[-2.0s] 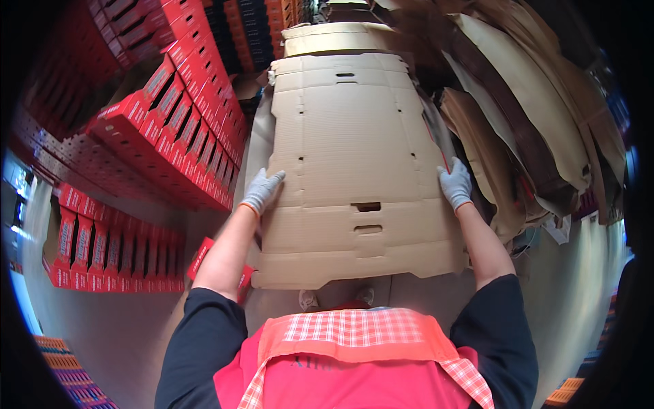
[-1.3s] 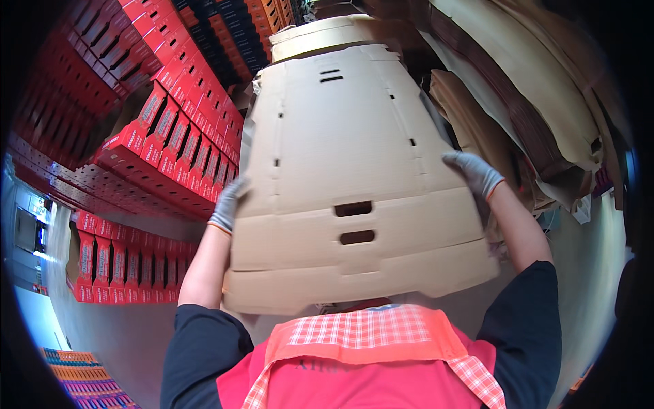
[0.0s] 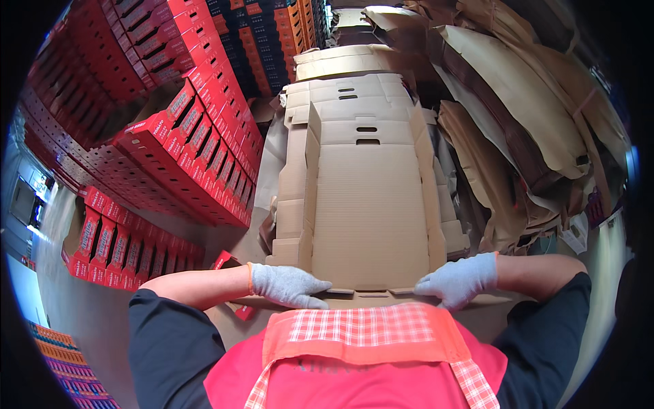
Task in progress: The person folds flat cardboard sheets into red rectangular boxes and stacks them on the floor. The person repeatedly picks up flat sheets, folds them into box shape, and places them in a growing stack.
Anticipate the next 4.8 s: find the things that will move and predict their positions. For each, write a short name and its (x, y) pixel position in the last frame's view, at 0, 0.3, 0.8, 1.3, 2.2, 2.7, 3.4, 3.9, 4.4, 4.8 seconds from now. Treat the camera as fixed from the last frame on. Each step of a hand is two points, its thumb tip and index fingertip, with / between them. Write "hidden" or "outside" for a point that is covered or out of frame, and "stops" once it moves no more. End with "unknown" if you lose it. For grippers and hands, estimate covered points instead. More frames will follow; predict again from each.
red cardboard tomato box: (366, 210) (361, 176) (386, 146) (316, 171) (312, 154) (303, 157) (396, 138) (395, 111) (381, 114) (356, 133)
left hand: (328, 309)/(334, 285) (308, 216)/(305, 188) (311, 205)/(321, 203) (376, 259)/(364, 210) (404, 169)/(373, 132) (347, 89)/(329, 55) (411, 260)/(431, 167) (480, 207)/(437, 121) (469, 233)/(439, 157) (427, 241)/(398, 173)
right hand: (427, 314)/(420, 295) (419, 226)/(412, 196) (458, 154)/(442, 131) (349, 90)/(361, 71) (403, 88)/(424, 98) (354, 148)/(337, 107) (421, 182)/(417, 186) (436, 169)/(440, 135) (363, 169)/(351, 147) (340, 120)/(344, 109)

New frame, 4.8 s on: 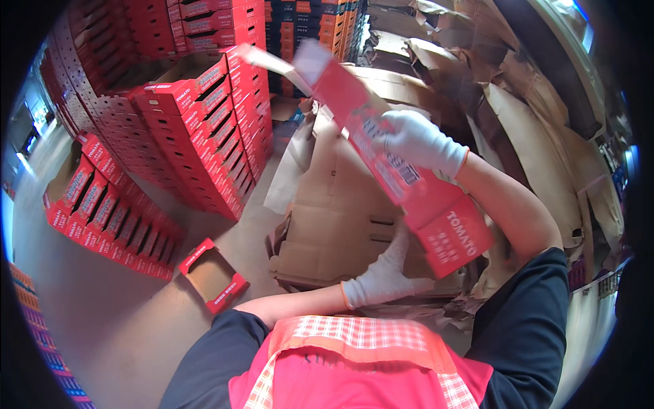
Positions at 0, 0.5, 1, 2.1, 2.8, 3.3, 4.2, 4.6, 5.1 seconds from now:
red cardboard tomato box: (393, 164) (371, 217) (406, 216) (434, 184) (386, 194) (373, 188) (462, 195) (473, 182) (454, 172)
left hand: (435, 277)/(423, 210) (283, 227)/(309, 205) (346, 261)/(347, 234) (385, 258)/(397, 260) (458, 230)/(430, 176) (462, 225)/(447, 153) (459, 267)/(488, 205) (495, 270)/(478, 182) (472, 270)/(462, 207)
right hand: (379, 146)/(384, 137) (436, 252)/(419, 236) (443, 258)/(451, 241) (482, 187)/(474, 142) (489, 160)/(493, 170) (445, 147)/(449, 155) (464, 199)/(459, 195) (479, 219)/(488, 206) (404, 189)/(404, 178)

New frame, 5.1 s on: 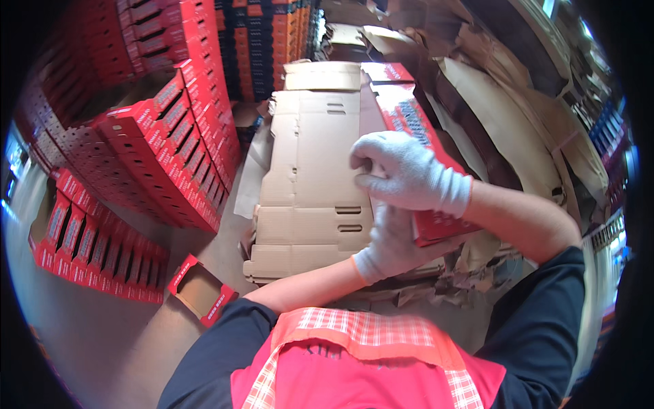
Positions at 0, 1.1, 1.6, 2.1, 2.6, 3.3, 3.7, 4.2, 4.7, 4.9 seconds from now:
red cardboard tomato box: (407, 148) (220, 206) (167, 285) (191, 287) (196, 288) stops
red cardboard tomato box: (327, 169) (327, 169) (327, 169) (327, 169) (327, 169) (327, 169) (327, 169) (342, 172) (356, 172) (345, 183)
left hand: (447, 245)/(425, 183) (228, 374)/(227, 377) (236, 344)/(237, 341) (241, 314)/(233, 306) (244, 317)/(245, 315) (235, 358)/(236, 363) (209, 313)/(208, 301) (275, 182)/(252, 174) (267, 185)/(274, 187) (317, 186)/(304, 167)
right hand: (357, 174)/(356, 163) (261, 251)/(233, 211) (211, 306)/(194, 291) (222, 299)/(209, 292) (232, 298)/(225, 296) (237, 347)/(241, 344) (193, 301)/(190, 294) (404, 182)/(421, 173) (418, 190)/(410, 188) (354, 207)/(367, 182)

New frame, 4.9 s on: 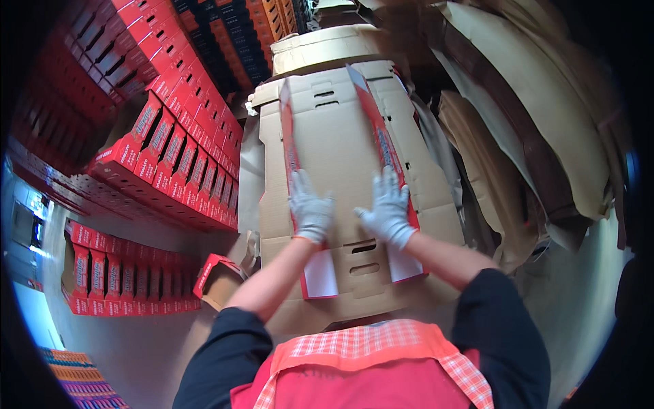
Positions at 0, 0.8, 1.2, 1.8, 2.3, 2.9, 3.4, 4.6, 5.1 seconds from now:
red cardboard tomato box: (345, 184) (339, 204) (339, 211) (360, 167) (280, 209) (297, 185) (284, 190) (367, 142) (351, 146)
left hand: (318, 188)/(298, 168) (301, 266)/(285, 260) (289, 306)/(290, 281) (281, 246)/(276, 207) (365, 301)/(348, 260) (398, 231)/(342, 149) (337, 141)/(298, 74) (458, 270)/(352, 212) (447, 270)/(353, 177)
right hand: (363, 206)/(376, 174) (417, 254)/(415, 242) (417, 284)/(411, 275) (449, 169)/(429, 149) (299, 155)/(298, 104) (407, 97)/(422, 100) (315, 132)/(322, 106) (404, 222)/(433, 195) (391, 220)/(434, 191)

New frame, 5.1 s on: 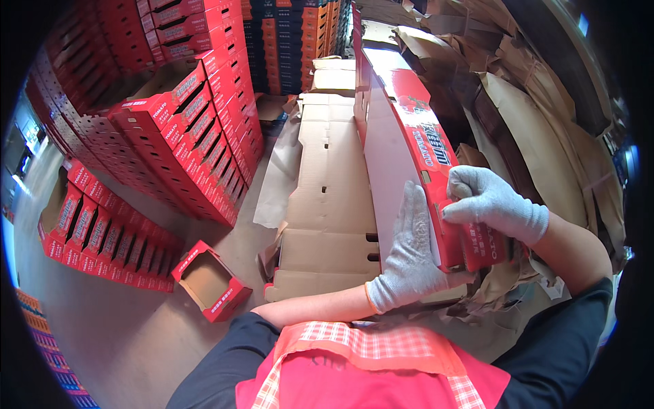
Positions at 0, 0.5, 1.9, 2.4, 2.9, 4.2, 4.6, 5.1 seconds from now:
red cardboard tomato box: (414, 164) (409, 165) (396, 225) (386, 205) (428, 169) (349, 193) (359, 200) (420, 186)
left hand: (459, 274)/(420, 184) (451, 275)/(420, 196) (316, 307)/(338, 272) (322, 218)/(314, 198) (362, 246)/(372, 245) (450, 250)/(423, 176) (380, 174)/(392, 142) (415, 292)/(450, 213)
right hand: (444, 217)/(473, 202) (374, 192)/(372, 167) (436, 288)/(437, 266) (432, 244)/(443, 217) (489, 183)/(477, 143) (434, 155)/(441, 163) (403, 185)/(398, 139) (425, 206)/(424, 209)

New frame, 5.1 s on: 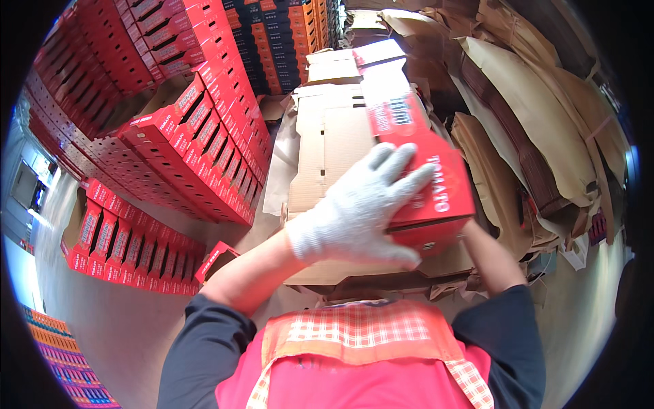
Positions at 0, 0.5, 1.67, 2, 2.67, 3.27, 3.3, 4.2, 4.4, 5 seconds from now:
red cardboard tomato box: (409, 153) (429, 132) (325, 184) (243, 209) (217, 275) (227, 278) stops
left hand: (407, 253)/(428, 167) (492, 223)/(468, 129) (343, 280)/(335, 245) (294, 313)/(286, 292) (277, 309)/(272, 301) (273, 313)/(273, 309) (273, 314)/(274, 310) (273, 313)/(273, 307) (279, 341)/(278, 333) (299, 254)/(290, 219)
right hand: (425, 176)/(425, 181) (460, 158)/(470, 143) (354, 257)/(335, 213) (297, 265)/(260, 230) (246, 294)/(232, 287) (254, 298)/(241, 294) (253, 299)/(240, 295) (256, 297)/(241, 290) (252, 327)/(251, 319) (355, 205)/(354, 201)

